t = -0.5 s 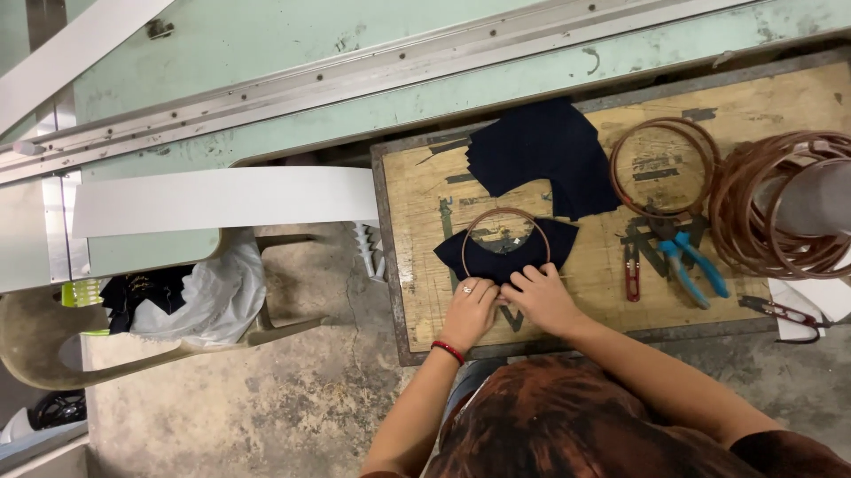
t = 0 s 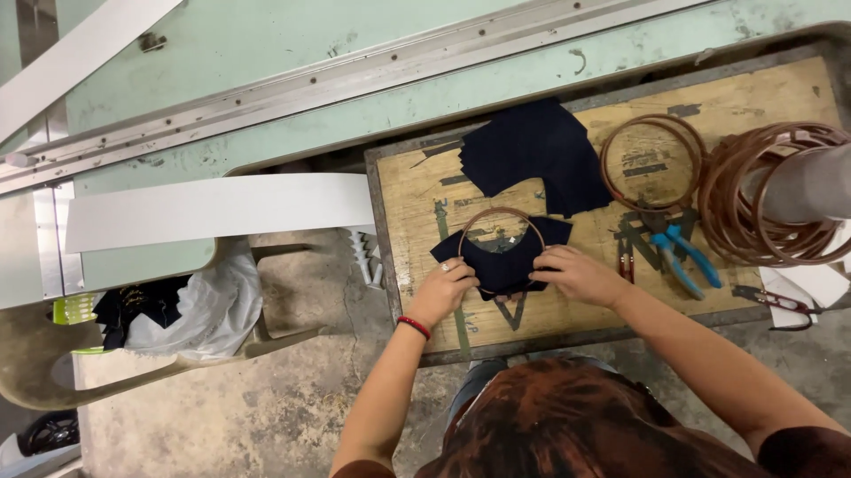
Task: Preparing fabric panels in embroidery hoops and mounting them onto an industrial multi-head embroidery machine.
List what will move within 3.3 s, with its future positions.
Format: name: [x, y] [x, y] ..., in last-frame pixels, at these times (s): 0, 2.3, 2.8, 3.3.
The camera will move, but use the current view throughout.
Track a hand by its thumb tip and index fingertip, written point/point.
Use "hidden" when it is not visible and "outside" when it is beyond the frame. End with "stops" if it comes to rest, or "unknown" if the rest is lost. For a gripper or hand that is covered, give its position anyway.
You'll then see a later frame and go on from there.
brown embroidery hoop with navy fabric panel: [501, 252] outside outside outside
right hand: [545, 282]/[531, 275] outside outside outside

